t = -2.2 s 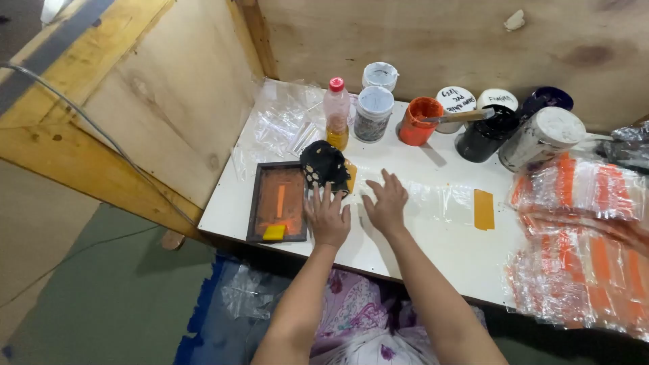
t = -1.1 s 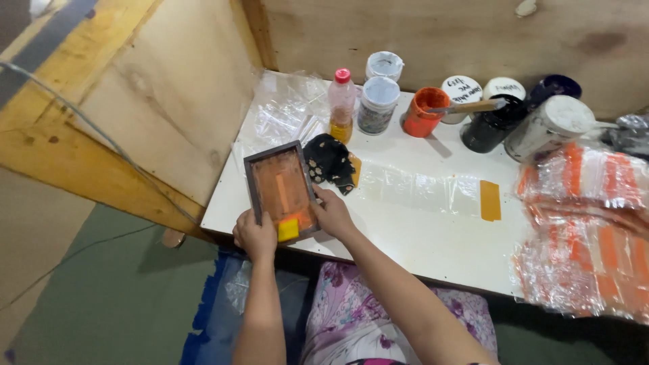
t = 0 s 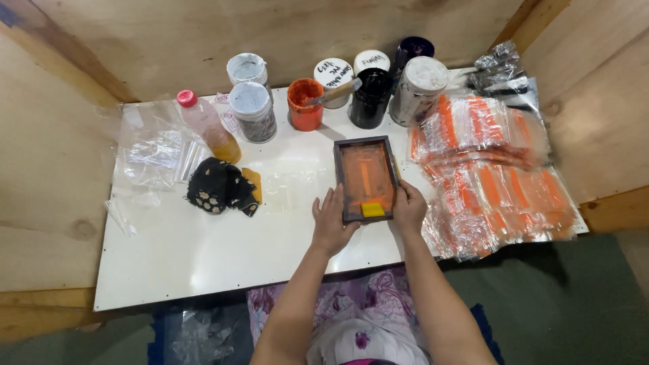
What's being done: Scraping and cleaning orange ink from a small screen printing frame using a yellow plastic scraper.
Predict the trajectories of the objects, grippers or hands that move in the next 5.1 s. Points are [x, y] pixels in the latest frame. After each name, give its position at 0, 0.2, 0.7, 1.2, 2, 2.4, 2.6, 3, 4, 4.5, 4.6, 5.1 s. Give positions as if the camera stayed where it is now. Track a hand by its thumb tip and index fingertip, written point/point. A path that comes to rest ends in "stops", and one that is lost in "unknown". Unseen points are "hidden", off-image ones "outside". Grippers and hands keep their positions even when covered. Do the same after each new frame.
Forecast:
yellow plastic scraper: [372, 209] [373, 211] [375, 212] [374, 213] [371, 212] [367, 205] [381, 188] [389, 188] [374, 165] [367, 154] [356, 160] [353, 163]
left hand: [359, 223]/[342, 186] [360, 223]/[344, 188] [363, 224]/[345, 189] [364, 224]/[348, 197] [361, 219]/[350, 198] [364, 222]/[349, 198] [363, 221]/[349, 197] stops
right hand: [400, 188]/[400, 181] [400, 190]/[400, 182] [403, 189]/[401, 185] [399, 190]/[397, 187] [371, 223]/[371, 213] [369, 204]/[369, 202] [383, 191]/[383, 191] [388, 193]/[393, 192] [362, 197]/[366, 200] [370, 158]/[371, 151] [363, 157]/[360, 157] [359, 164]/[358, 167]

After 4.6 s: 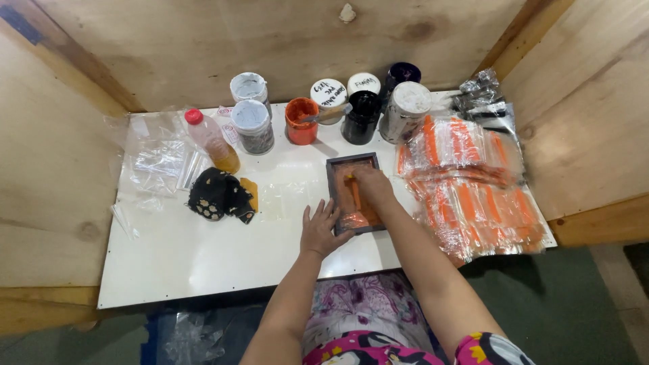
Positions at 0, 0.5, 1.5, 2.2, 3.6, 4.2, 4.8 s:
yellow plastic scraper: [350, 178] [348, 180] [361, 173] [356, 192] [362, 220] stops
right hand: [357, 176]/[354, 175] [353, 181]/[352, 183] [364, 181]/[360, 172] [360, 203]/[361, 199] [372, 224]/[364, 220] [376, 222]/[369, 218] [364, 235]/[364, 219]

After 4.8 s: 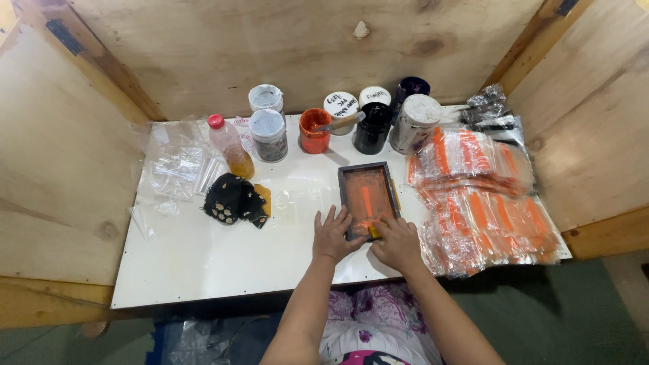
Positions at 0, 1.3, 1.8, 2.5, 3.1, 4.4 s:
black patterned cloth rag: [234, 200] [231, 202] [248, 219] [264, 228] stops
right hand: [374, 242]/[374, 226] [252, 210]/[252, 212] [252, 218]/[265, 226] [348, 222]/[347, 212] [376, 242]/[374, 234] [385, 224]/[380, 224]

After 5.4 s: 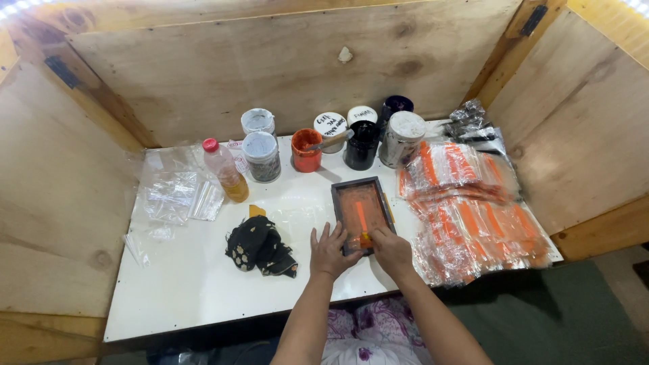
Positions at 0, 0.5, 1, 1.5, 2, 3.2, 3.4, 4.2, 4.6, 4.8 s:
yellow plastic scraper: [366, 240] [366, 239] [366, 239] [365, 195] [352, 200] [363, 226] [361, 222] [352, 199] [360, 229] [360, 235]
left hand: [361, 254]/[347, 230] [361, 253]/[346, 230] [360, 253]/[346, 230] [361, 254]/[347, 231] [358, 253]/[344, 230] [346, 250]/[338, 214] [342, 250]/[339, 213] [342, 247]/[337, 214] stops
right hand: [373, 237]/[373, 240] [373, 240]/[372, 239] [372, 241]/[370, 238] [368, 198]/[365, 190] [353, 201]/[347, 196] [370, 229]/[364, 228] [367, 225]/[361, 223] [354, 203]/[352, 199] [366, 236]/[362, 231] [369, 237]/[362, 234]

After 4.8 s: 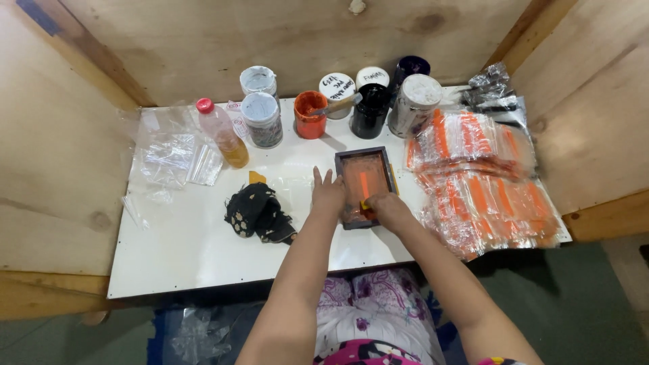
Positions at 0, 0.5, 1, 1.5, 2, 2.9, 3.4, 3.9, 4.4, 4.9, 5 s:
yellow plastic scraper: [365, 206] [370, 209] [374, 207] [372, 209] [370, 209] [378, 194] [373, 180] [361, 164] [359, 171] [364, 194] [365, 198]
right hand: [375, 208]/[367, 206] [378, 212]/[372, 208] [382, 210]/[376, 205] [380, 210]/[374, 207] [377, 208]/[372, 208] [381, 191]/[380, 187] [374, 177]/[373, 174] [364, 162]/[359, 161] [366, 168]/[359, 172] [370, 199]/[368, 199] [375, 202]/[370, 204]

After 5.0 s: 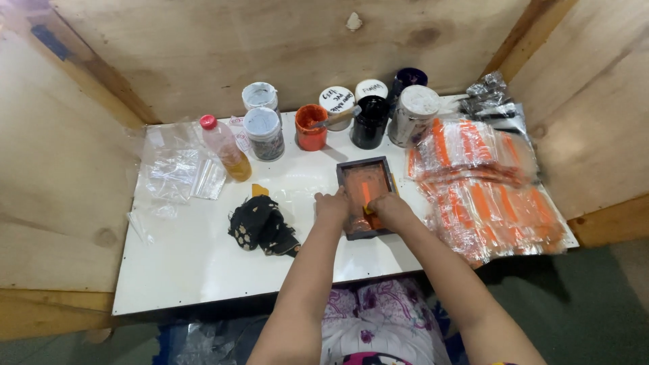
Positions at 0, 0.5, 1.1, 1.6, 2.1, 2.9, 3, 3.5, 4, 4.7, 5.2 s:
yellow plastic scraper: [368, 208] [365, 175] [365, 197] [370, 187] [365, 185] [372, 171] [370, 173] [367, 185] [370, 200] [360, 182] [366, 202]
right hand: [378, 212]/[373, 213] [368, 178]/[363, 170] [368, 206]/[369, 203] [373, 190]/[369, 187] [369, 187]/[366, 185] [374, 167]/[373, 168] [373, 167]/[371, 170] [371, 189]/[372, 192] [374, 208]/[372, 204] [365, 181]/[359, 181] [376, 208]/[370, 204]

